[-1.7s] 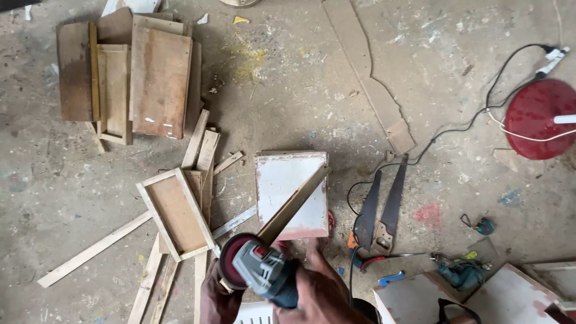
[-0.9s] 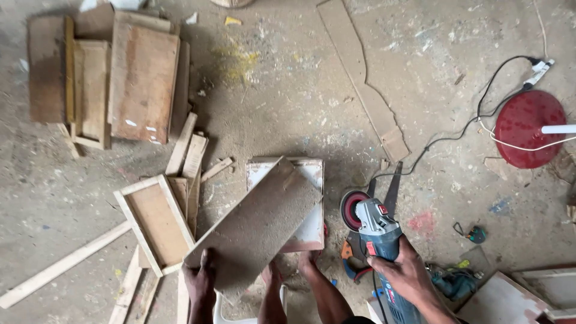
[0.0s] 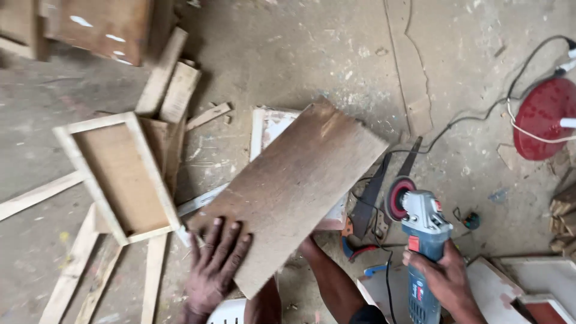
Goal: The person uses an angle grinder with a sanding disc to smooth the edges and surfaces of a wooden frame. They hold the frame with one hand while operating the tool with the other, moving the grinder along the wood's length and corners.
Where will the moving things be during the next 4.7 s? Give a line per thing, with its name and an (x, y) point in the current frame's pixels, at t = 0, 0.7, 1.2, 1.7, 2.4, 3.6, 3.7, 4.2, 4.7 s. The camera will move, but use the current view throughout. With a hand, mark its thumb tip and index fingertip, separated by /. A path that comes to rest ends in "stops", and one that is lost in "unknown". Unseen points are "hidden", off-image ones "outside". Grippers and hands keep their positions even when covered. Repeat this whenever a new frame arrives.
blue and silver angle grinder: (427, 240) (336, 289) (300, 291) (300, 278) (313, 299) (334, 265) (357, 236) (441, 143) (392, 184)
wooden framed panel with white paint spots: (288, 193) (301, 187) (301, 187) (302, 183) (319, 181) (309, 193) (308, 190) (301, 196) (296, 197)
left hand: (236, 264)/(246, 235) (217, 274)/(223, 232) (224, 257)/(223, 242) (219, 263)/(220, 250) (231, 264)/(226, 253) (225, 265)/(229, 241) (225, 265)/(229, 239) (230, 264)/(235, 238) (226, 272)/(232, 240)
right hand: (408, 255)/(418, 241) outside/(344, 289) outside/(312, 286) outside/(317, 282) outside/(328, 286) (325, 304)/(342, 250) (343, 282)/(362, 227) (421, 166)/(437, 144) (380, 223)/(394, 196)

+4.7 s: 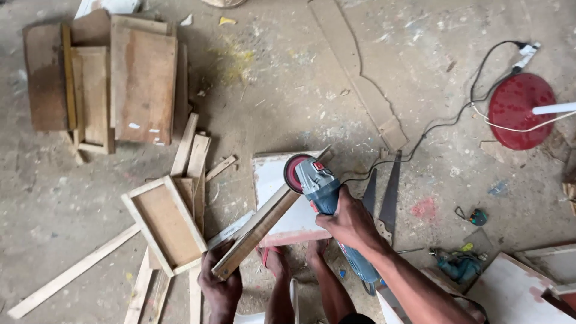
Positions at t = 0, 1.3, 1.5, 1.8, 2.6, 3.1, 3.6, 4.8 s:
blue and silver angle grinder: (326, 196) (353, 161) (363, 152) (375, 166) (344, 190) (283, 205) (277, 201) (319, 188)
wooden framed panel with white paint spots: (268, 214) (270, 216) (266, 221) (266, 218) (284, 209) (291, 206) (302, 195) (299, 199)
left hand: (230, 265)/(230, 245) (231, 259)/(230, 244) (228, 259)/(222, 255) (225, 256)/(225, 249) (240, 231)/(234, 221) (251, 233)/(235, 219) (267, 230)/(252, 218) (262, 231)/(254, 226)
right hand: (320, 222)/(331, 204) (344, 182)/(356, 160) (350, 173)/(366, 161) (360, 181)/(371, 163) (333, 202)/(347, 189) (282, 221)/(295, 203) (273, 218)/(285, 201) (308, 202)/(320, 190)

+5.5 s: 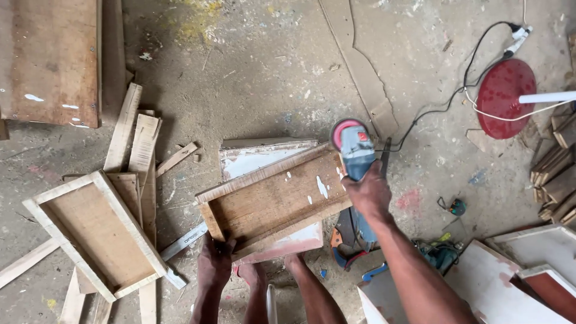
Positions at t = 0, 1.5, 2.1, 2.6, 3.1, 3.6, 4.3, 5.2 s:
blue and silver angle grinder: (359, 163) (329, 177) (356, 183) (265, 238) (337, 172) (392, 144) (361, 198) (341, 202)
wooden framed panel with white paint spots: (277, 200) (278, 196) (272, 205) (289, 206) (262, 226) (260, 230) (248, 238) (243, 251)
left hand: (233, 240)/(220, 236) (233, 239)/(220, 236) (225, 221)/(214, 213) (232, 250)/(217, 253) (217, 265)/(200, 260) (202, 287)/(162, 279) (190, 300)/(177, 291) outside/(175, 310)
right hand: (348, 179)/(366, 166) (318, 194)/(336, 177) (345, 214)/(360, 196) (267, 272)/(279, 237) (335, 200)/(348, 177) (379, 166)/(393, 141) (353, 234)/(359, 195) (334, 240)/(337, 206)

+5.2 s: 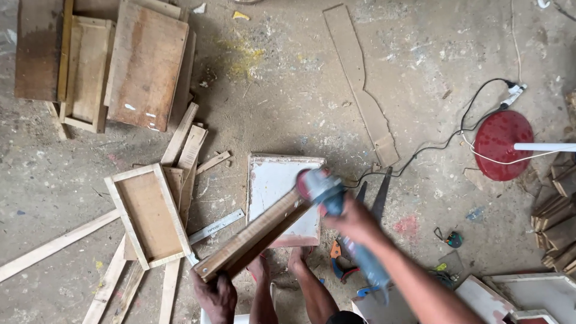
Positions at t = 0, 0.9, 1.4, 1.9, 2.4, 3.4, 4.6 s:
blue and silver angle grinder: (330, 198) (336, 184) (303, 176) (279, 190) (319, 193) (270, 193) (323, 183)
wooden framed panel with white paint spots: (259, 232) (281, 213) (281, 218) stops
left hand: (219, 275)/(207, 265) (254, 277)/(246, 274) (260, 216)/(248, 199) (263, 216)/(247, 200) (263, 221)/(247, 202) (264, 218)/(245, 198) (263, 216)/(245, 200)
right hand: (323, 221)/(329, 201) (326, 197)/(339, 189) (296, 191)/(311, 180) (277, 203)/(288, 188) (312, 206)/(324, 196) (272, 207)/(282, 188) (319, 193)/(330, 175)

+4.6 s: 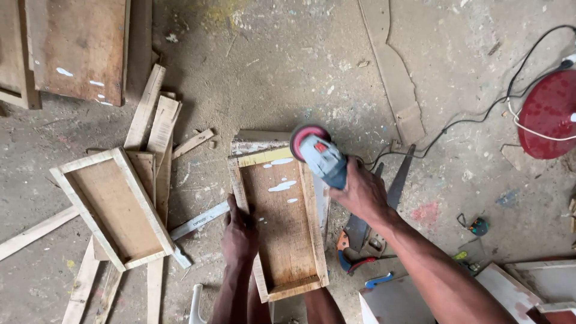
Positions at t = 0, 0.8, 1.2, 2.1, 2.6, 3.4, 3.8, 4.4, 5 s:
blue and silver angle grinder: (334, 172) (345, 157) (347, 166) (348, 207) (345, 201) (410, 233) (372, 207) (358, 170) (289, 194)
wooden framed panel with white paint spots: (278, 222) (277, 219) (278, 221) (277, 218) (278, 219) (242, 226) (262, 201) stops
left hand: (251, 217)/(227, 195) (247, 217)/(227, 194) (247, 218)/(227, 193) (253, 216)/(228, 195) (251, 216)/(228, 194) (241, 253)/(236, 263) (290, 255)/(275, 242) (216, 220)/(197, 229) (220, 221)/(202, 227)
right hand: (328, 187)/(343, 161) (346, 181)/(350, 147) (354, 183)/(355, 149) (359, 220)/(348, 190) (355, 215)/(348, 184) (400, 253)/(422, 227) (358, 223)/(380, 213) (343, 185)/(363, 175) (283, 216)/(305, 190)

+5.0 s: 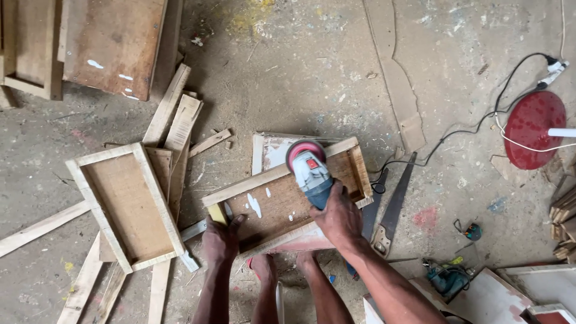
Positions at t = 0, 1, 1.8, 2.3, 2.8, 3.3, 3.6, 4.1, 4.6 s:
blue and silver angle grinder: (318, 189) (263, 220) (363, 151) (277, 207) (300, 198) (383, 138) (402, 131) (339, 168) (357, 164)
wooden framed panel with white paint spots: (288, 198) (310, 186) (295, 195) (309, 185) (307, 187) (296, 188) (301, 187) (302, 190) (293, 198)
left hand: (247, 216)/(226, 223) (242, 224)/(256, 240) (257, 226)/(241, 235) (264, 222)/(243, 231) (262, 219)/(244, 231) (258, 228)/(245, 234) (264, 219)/(245, 233) (254, 238)/(245, 236) (263, 218)/(242, 233)
right hand: (312, 210)/(333, 185) (269, 240)/(279, 210) (354, 170)/(374, 150) (281, 227)/(292, 197) (302, 221)/(314, 190) (374, 157)/(392, 139) (388, 148)/(411, 136) (335, 190)/(352, 158) (350, 180)/(371, 156)

